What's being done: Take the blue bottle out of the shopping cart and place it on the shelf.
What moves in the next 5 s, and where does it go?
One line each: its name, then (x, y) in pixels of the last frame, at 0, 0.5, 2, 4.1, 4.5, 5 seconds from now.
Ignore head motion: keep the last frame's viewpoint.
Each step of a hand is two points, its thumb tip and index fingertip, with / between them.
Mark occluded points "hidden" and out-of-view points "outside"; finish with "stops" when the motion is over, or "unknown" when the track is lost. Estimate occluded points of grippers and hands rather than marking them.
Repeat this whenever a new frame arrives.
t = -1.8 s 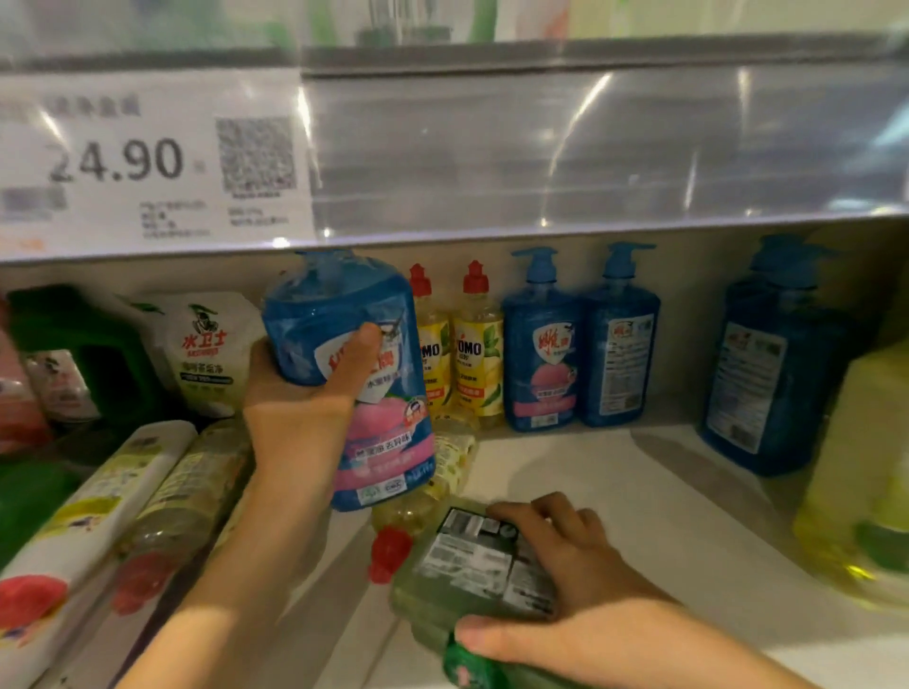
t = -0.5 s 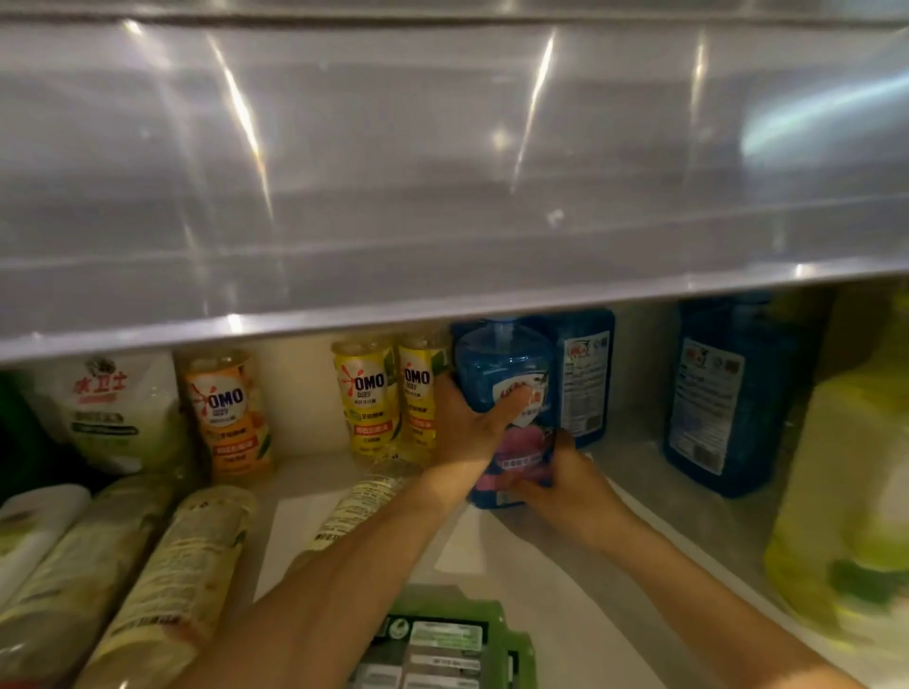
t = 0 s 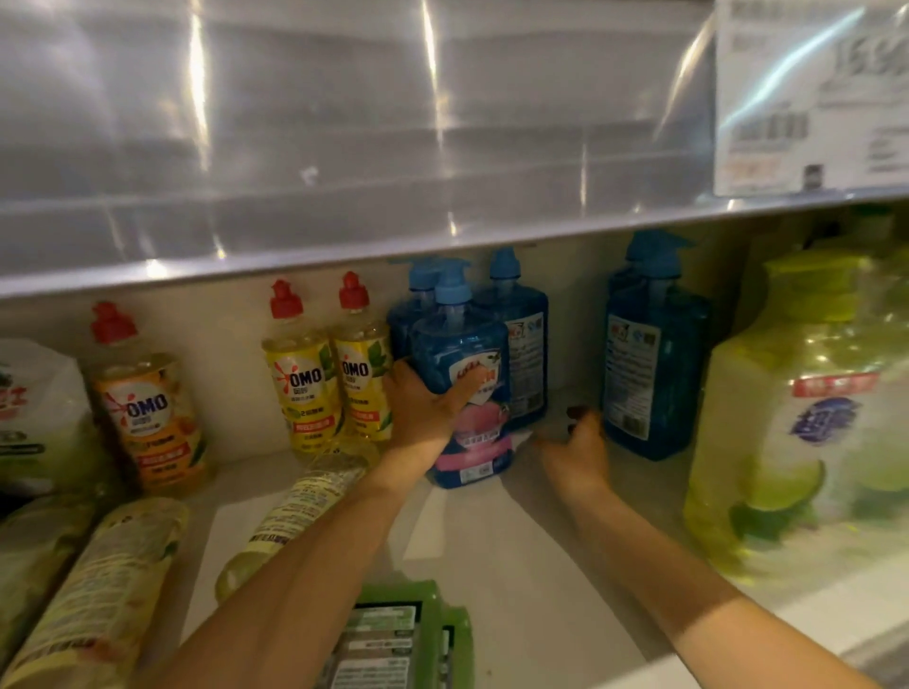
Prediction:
blue pump bottle: (517, 349) (515, 352) (530, 371) (494, 301) stops
blue pump bottle: (656, 367) (656, 367) (656, 367) (651, 359) (594, 373) (539, 383)
left hand: (483, 360)/(439, 329) (475, 368)/(413, 342) stops
right hand: (532, 434)/(574, 407) (498, 319)/(553, 279) (520, 345)/(544, 307) (612, 358)/(656, 359) (550, 402)/(650, 373) (522, 421)/(556, 382)

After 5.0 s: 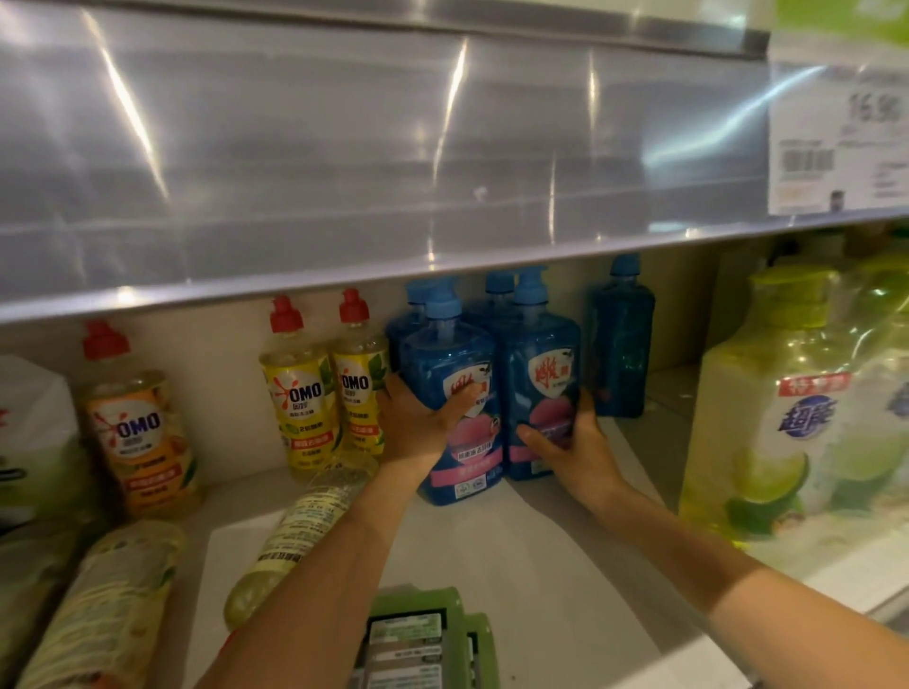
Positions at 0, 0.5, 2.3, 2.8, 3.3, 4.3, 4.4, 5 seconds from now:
blue pump bottle: (540, 391) (538, 389) (518, 362) stops
blue pump bottle: (621, 345) (621, 345) (618, 353) (615, 376) (610, 414) (570, 432) (576, 429) (584, 410)
left hand: (476, 380)/(416, 356) (469, 384)/(411, 359) (663, 400)/(604, 367) unknown

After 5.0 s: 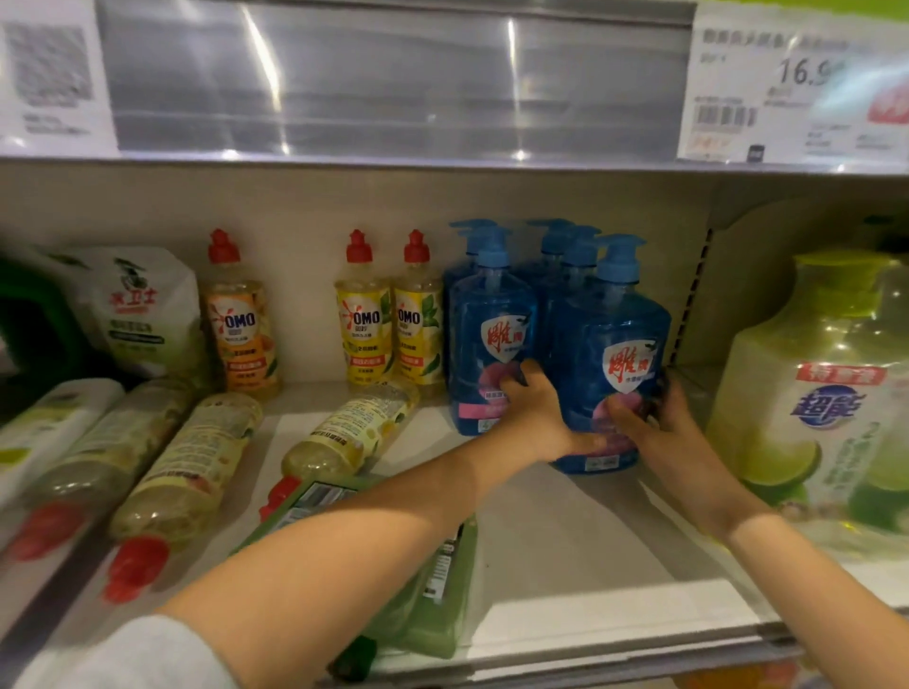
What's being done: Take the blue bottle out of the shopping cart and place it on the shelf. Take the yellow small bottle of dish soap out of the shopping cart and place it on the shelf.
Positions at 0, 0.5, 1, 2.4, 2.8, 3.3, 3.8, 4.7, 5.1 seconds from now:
small yellow-label dish soap bottle: (348, 433) (377, 419) (361, 424) (410, 347) (421, 339) stops
small orange-label dish soap bottle: (187, 469) (187, 469) (187, 469) (187, 469) (187, 469) (203, 491) (232, 480) (320, 433) (313, 438)
left hand: (605, 439)/(533, 360) (373, 427)/(338, 394) (360, 432)/(343, 387) (419, 378)/(397, 332) (432, 379)/(411, 335) (276, 425)/(248, 386) (269, 474)/(258, 399) (299, 498)/(352, 401) (304, 486)/(360, 434)
right hand: (604, 397)/(622, 365) (423, 469)/(434, 422) (391, 444)/(371, 399) (394, 437)/(396, 423) (398, 462)/(410, 466) (393, 463)/(400, 475) (402, 460)/(398, 468) (397, 462)/(411, 456) (396, 463)/(405, 446)

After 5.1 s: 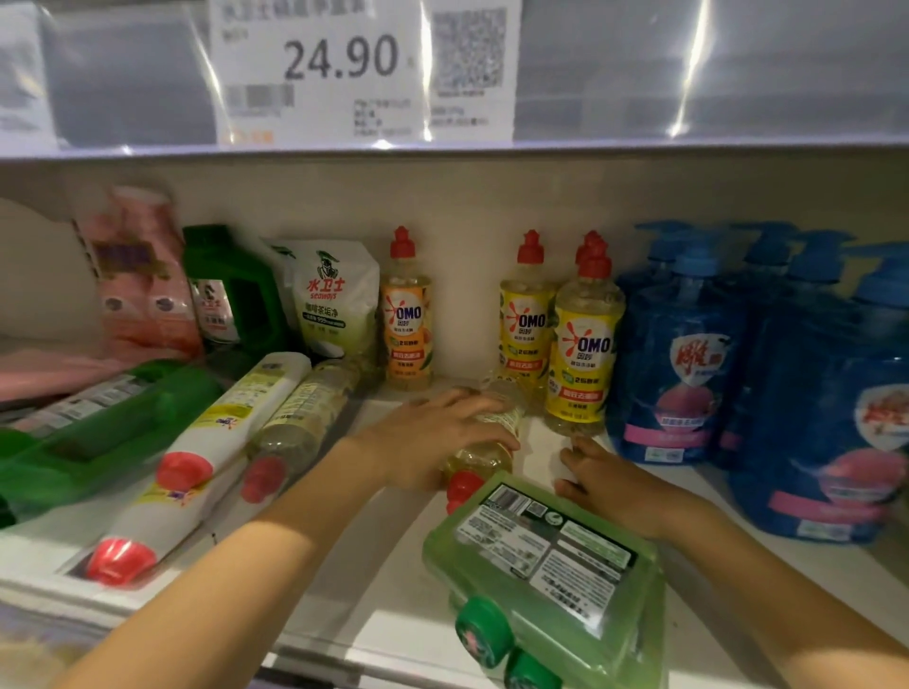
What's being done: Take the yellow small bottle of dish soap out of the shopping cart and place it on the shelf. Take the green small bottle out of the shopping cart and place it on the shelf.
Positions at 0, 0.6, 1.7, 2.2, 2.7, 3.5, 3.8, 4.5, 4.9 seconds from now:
small orange-label dish soap bottle: (483, 438) (511, 344) (442, 340) (389, 341) stops
pair of small flat green bottles: (547, 571) (547, 571) (547, 571) (547, 571) (547, 571) (579, 587) (583, 592) (607, 497) (613, 468)
left hand: (463, 482)/(521, 441) (514, 307)/(512, 267) (469, 329)/(448, 281) (405, 325)/(375, 278) (411, 324)/(372, 260) (507, 532)/(520, 495) (508, 659)/(525, 497) (567, 539)/(576, 436) (581, 489)/(588, 378)
right hand: (549, 476)/(554, 458) (550, 475)/(555, 447) (547, 477)/(553, 442) (547, 473)/(552, 443) (547, 475)/(552, 449) outside/(573, 532) outside/(589, 526) (624, 513)/(598, 485) (619, 509)/(638, 419)

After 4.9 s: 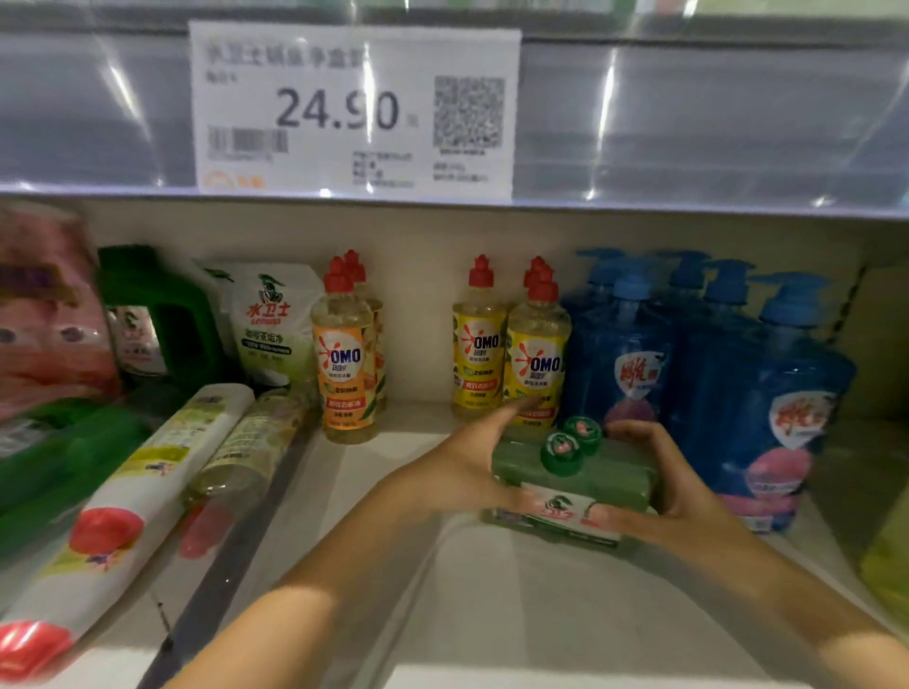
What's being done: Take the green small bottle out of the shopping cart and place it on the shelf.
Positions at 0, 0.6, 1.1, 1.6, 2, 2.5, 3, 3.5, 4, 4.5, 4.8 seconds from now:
pair of small flat green bottles: (571, 483) (567, 482) (568, 488) (541, 551) outside hidden hidden hidden outside outside outside
left hand: (545, 507)/(544, 397) (559, 495)/(525, 428) (548, 489)/(527, 420) (472, 523)/(468, 456) outside/(470, 617) unknown
right hand: (583, 524)/(594, 435) (562, 513)/(573, 435) (564, 509)/(563, 445) (507, 601)/(511, 510) outside unknown

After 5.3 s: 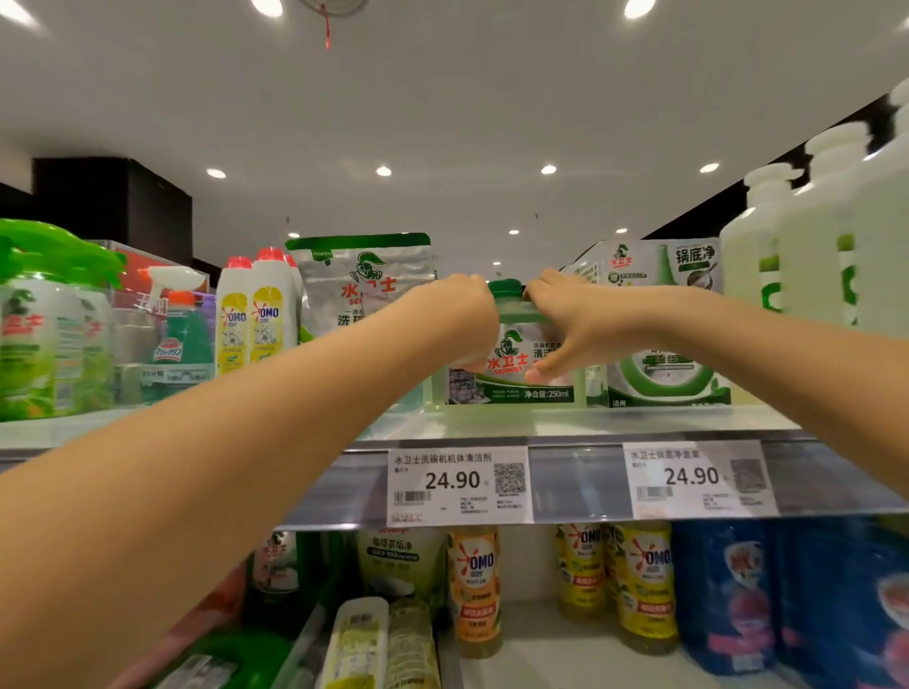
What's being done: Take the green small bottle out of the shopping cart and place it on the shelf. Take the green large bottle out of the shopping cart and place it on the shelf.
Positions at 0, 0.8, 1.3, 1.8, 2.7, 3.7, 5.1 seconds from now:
pair of small flat green bottles: (511, 358) (504, 363) (508, 362) (507, 363) (506, 380) hidden hidden
large dark green bottle: (227, 665) (227, 665) (227, 665) (227, 665) (227, 665) (227, 665) (200, 642)
left hand: (476, 345)/(469, 300) (471, 339)/(467, 322) (472, 334)/(468, 324) (471, 339)/(466, 330) (524, 312)/(523, 318) outside (141, 648)/(179, 579)
right hand: (516, 376)/(522, 318) (508, 371)/(512, 317) (485, 314)/(507, 319) (535, 270)/(521, 301) (543, 240)/(536, 282) outside outside/(180, 599)

